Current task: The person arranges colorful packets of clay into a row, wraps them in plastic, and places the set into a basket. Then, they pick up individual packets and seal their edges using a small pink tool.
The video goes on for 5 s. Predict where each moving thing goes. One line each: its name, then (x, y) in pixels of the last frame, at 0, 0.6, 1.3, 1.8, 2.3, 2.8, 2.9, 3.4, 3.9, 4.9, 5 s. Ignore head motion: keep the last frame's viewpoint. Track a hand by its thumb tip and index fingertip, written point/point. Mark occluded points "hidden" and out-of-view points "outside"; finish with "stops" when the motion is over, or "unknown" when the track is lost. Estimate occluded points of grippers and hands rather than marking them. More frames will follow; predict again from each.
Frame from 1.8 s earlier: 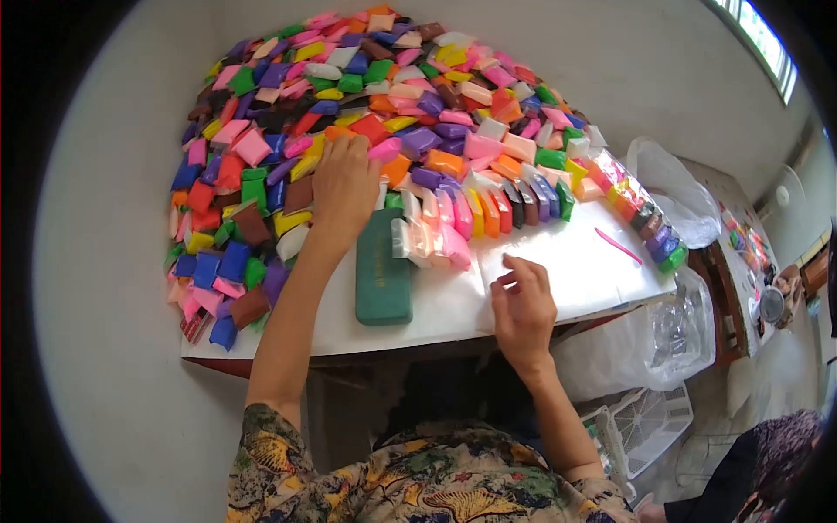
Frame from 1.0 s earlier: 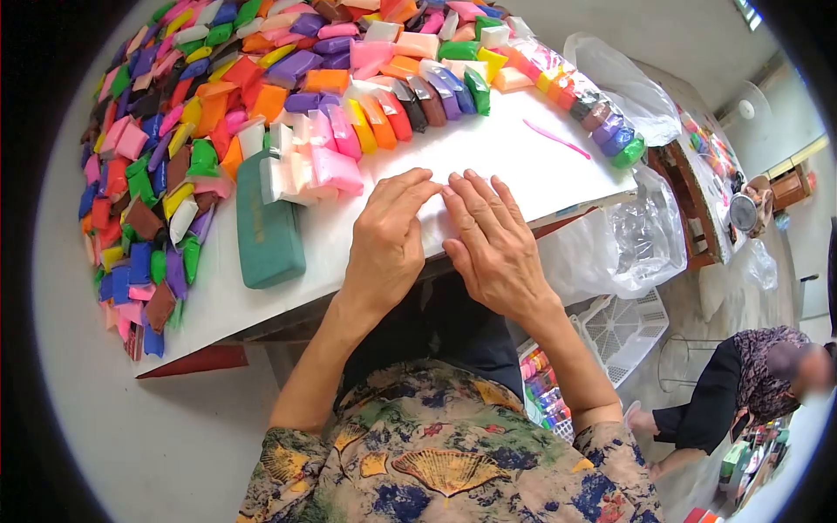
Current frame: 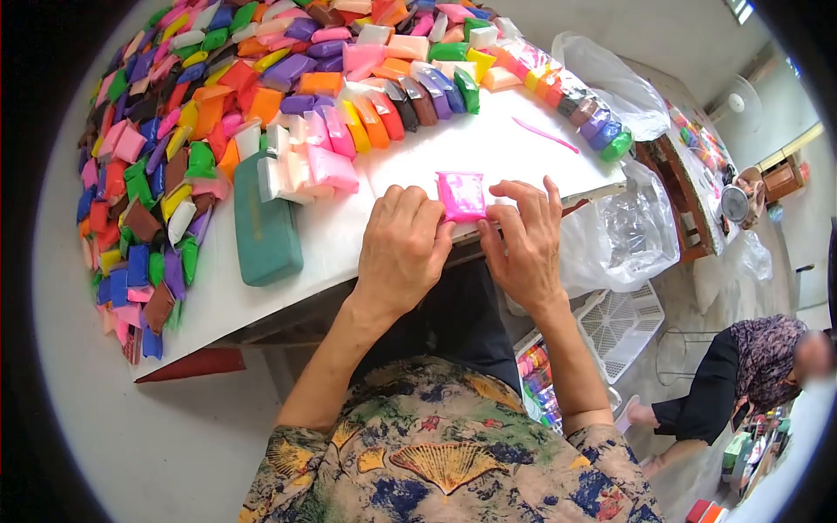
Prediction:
bright pink clay packet: (462, 196) (466, 198) (411, 171) (348, 161) (349, 162) (351, 164) stops
yellow clay packet: (269, 60) (269, 60) (269, 60) (269, 60) (269, 60) (269, 60) (269, 60) (269, 60) (278, 34) (446, 199) (444, 200)
left hand: (445, 227)/(440, 215) (444, 238)/(443, 230) (387, 258)/(382, 245) (384, 265)/(380, 251) (382, 275)/(379, 261) (323, 290)/(317, 273) (267, 259)/(262, 243) (256, 56)/(251, 51) (270, 33)/(264, 37) (417, 210)/(423, 195) (422, 215)/(426, 195)
right hand: (483, 223)/(494, 218) (493, 228)/(500, 223) (410, 191)/(418, 144) (364, 182)/(353, 142) (360, 183)/(365, 159) (370, 183)/(373, 159) (378, 188)/(381, 164) (391, 188)/(395, 174) (397, 180)/(399, 171) (450, 223)/(451, 176) (449, 224)/(450, 177)

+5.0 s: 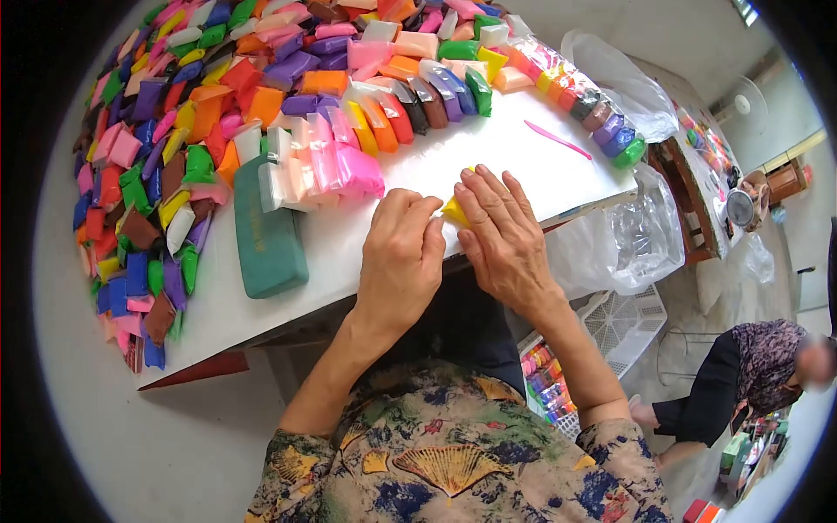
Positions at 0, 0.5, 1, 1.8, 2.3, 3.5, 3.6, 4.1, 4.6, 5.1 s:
yellow clay packet: (456, 209) (460, 214) (477, 206) (480, 217) (476, 205) (407, 180) (418, 187) (449, 215) (462, 233) (468, 237)
left hand: (433, 226)/(438, 206) (441, 223)/(438, 218) (445, 232)/(441, 226) (445, 251)/(446, 230) (417, 242)/(417, 216) (368, 239)/(358, 203) (367, 213)/(363, 172) (422, 221)/(417, 214) (441, 210)/(443, 206) (442, 210)/(442, 202)
right hand: (461, 234)/(462, 186) (466, 245)/(458, 201) (487, 245)/(504, 230) (496, 235)/(512, 220) (477, 232)/(491, 201) (430, 202)/(429, 185) (437, 209)/(441, 194) (452, 222)/(463, 199) (467, 213)/(473, 203) (480, 205)/(485, 204)

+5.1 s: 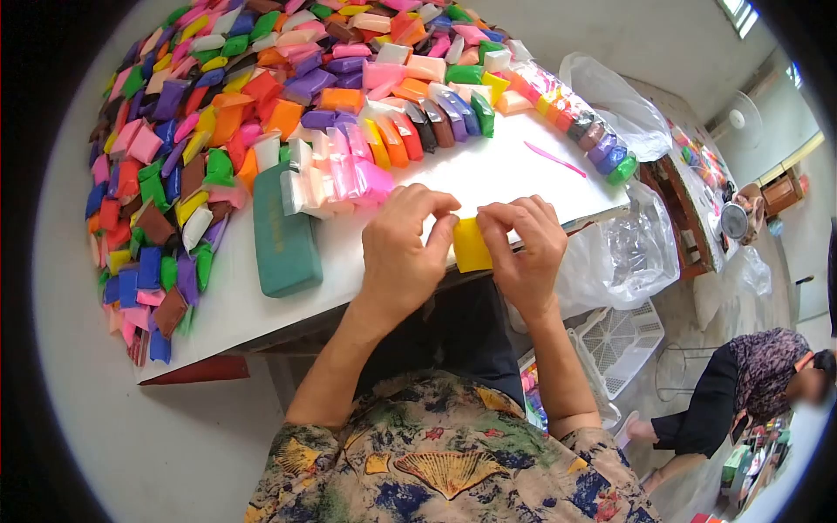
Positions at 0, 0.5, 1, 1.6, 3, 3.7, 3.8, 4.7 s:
yellow clay packet: (472, 245) (468, 243) (468, 241) (465, 246) (384, 168) (386, 169) stops
left hand: (450, 219)/(450, 212) (457, 212)/(455, 210) (453, 217)/(453, 214) (449, 220)/(448, 216) (372, 254)/(384, 235) (383, 262)/(398, 243) (376, 272)/(394, 253) (277, 108)/(286, 88)
right hand: (483, 215)/(489, 214) (473, 215)/(479, 210) (481, 213)/(483, 205) (483, 235)/(488, 207) (396, 192)/(402, 163) (391, 197)/(404, 167) (394, 197)/(407, 166) (436, 209)/(444, 198)

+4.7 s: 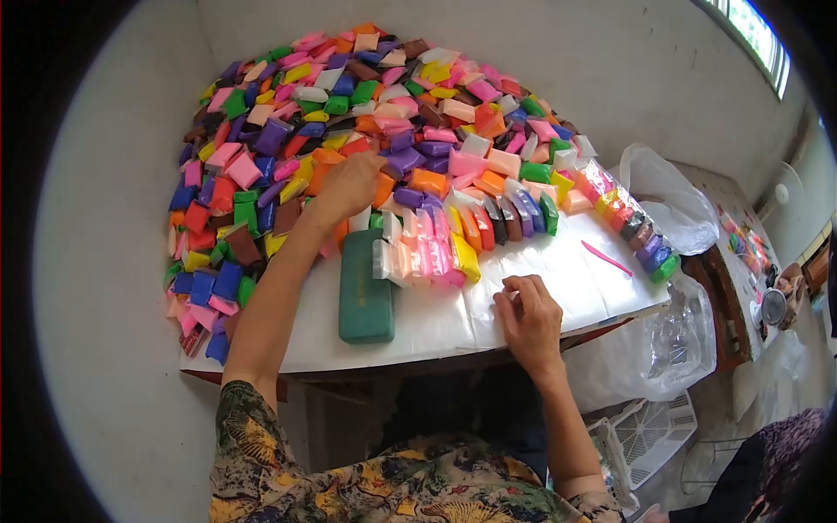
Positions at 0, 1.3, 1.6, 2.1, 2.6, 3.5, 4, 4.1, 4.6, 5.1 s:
orange clay packet: (382, 190) (526, 304) (523, 303) (520, 307) (529, 297) (537, 293) (537, 293) (536, 293) (532, 309) (532, 288)
left hand: (372, 177)/(382, 160) (495, 312)/(514, 300) (493, 313)/(509, 300) (494, 315)/(507, 303) (509, 305)/(512, 286) (517, 309)/(514, 305) (515, 314)/(513, 311) (515, 315)/(513, 312) (505, 321)/(508, 308) (485, 313)/(488, 288)
right hand: (500, 295)/(507, 287) (529, 321)/(526, 283) (525, 323)/(523, 285) (525, 322)/(516, 286) (541, 313)/(533, 274) (545, 317)/(554, 319) (548, 317)/(554, 317) (548, 320)/(556, 319) (556, 311)/(585, 292) (530, 298)/(552, 277)

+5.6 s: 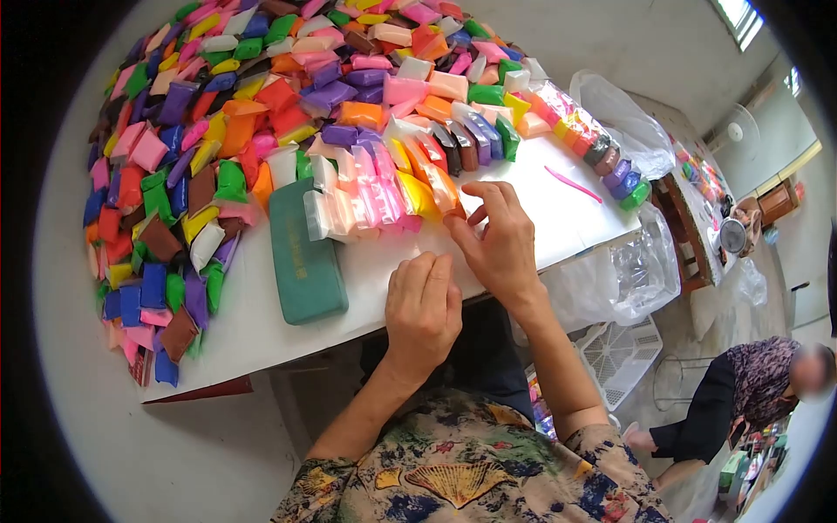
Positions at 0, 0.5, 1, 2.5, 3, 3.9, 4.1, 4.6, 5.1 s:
red clay packet: (277, 95) (277, 95) (277, 95) (287, 86) (534, 238) (526, 239) (526, 240) (529, 240) (538, 243)
left hand: (443, 276)/(447, 253) (446, 279)/(449, 258) (454, 289)/(458, 273) (282, 100)/(277, 65) (521, 257)/(535, 217) (506, 263)/(502, 254) (506, 261)/(504, 256) (507, 266)/(506, 262) (511, 290)/(514, 275)
right hand: (455, 217)/(465, 193) (448, 217)/(456, 199) (447, 213)/(458, 201) (480, 236)/(488, 230) (584, 239)/(577, 219) (539, 267)/(536, 222) (546, 271)/(556, 256) (538, 269)/(549, 268) (523, 265)/(543, 240)

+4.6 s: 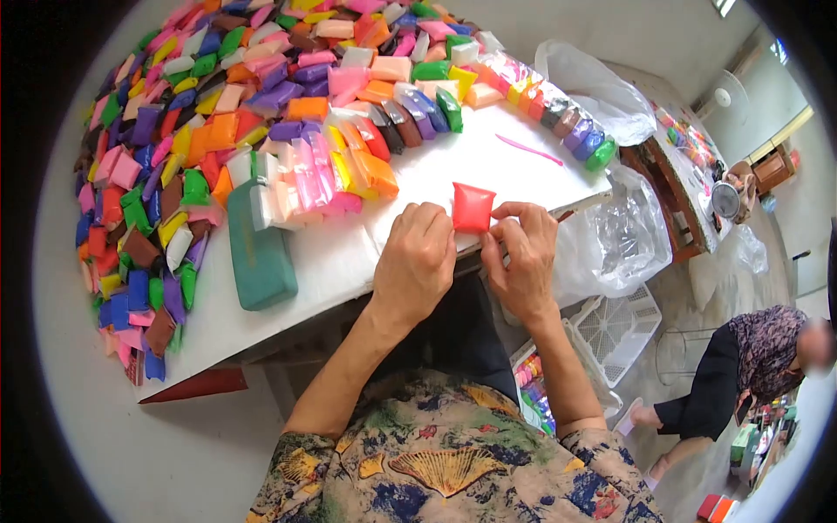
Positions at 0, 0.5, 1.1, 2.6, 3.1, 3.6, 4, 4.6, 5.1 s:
red clay packet: (472, 208) (472, 208) (390, 158) (394, 165) stops
black clay packet: hidden hidden hidden hidden hidden (203, 74) (467, 207) (446, 208) (446, 210)
left hand: (449, 237)/(446, 232) (448, 260)/(445, 243) (392, 253)/(395, 233) (215, 86)/(210, 88) (174, 97)/(163, 102) (187, 90)/(192, 78) (439, 231)/(462, 203) (412, 230)/(427, 204) (445, 239)/(435, 215)
right hand: (486, 237)/(496, 236) (454, 231)/(480, 205) (400, 185)/(397, 139) (440, 187)/(441, 176) (437, 187)/(437, 177) (448, 175)/(447, 167) (493, 212)/(488, 178) (455, 243)/(448, 198) (460, 239)/(454, 188)

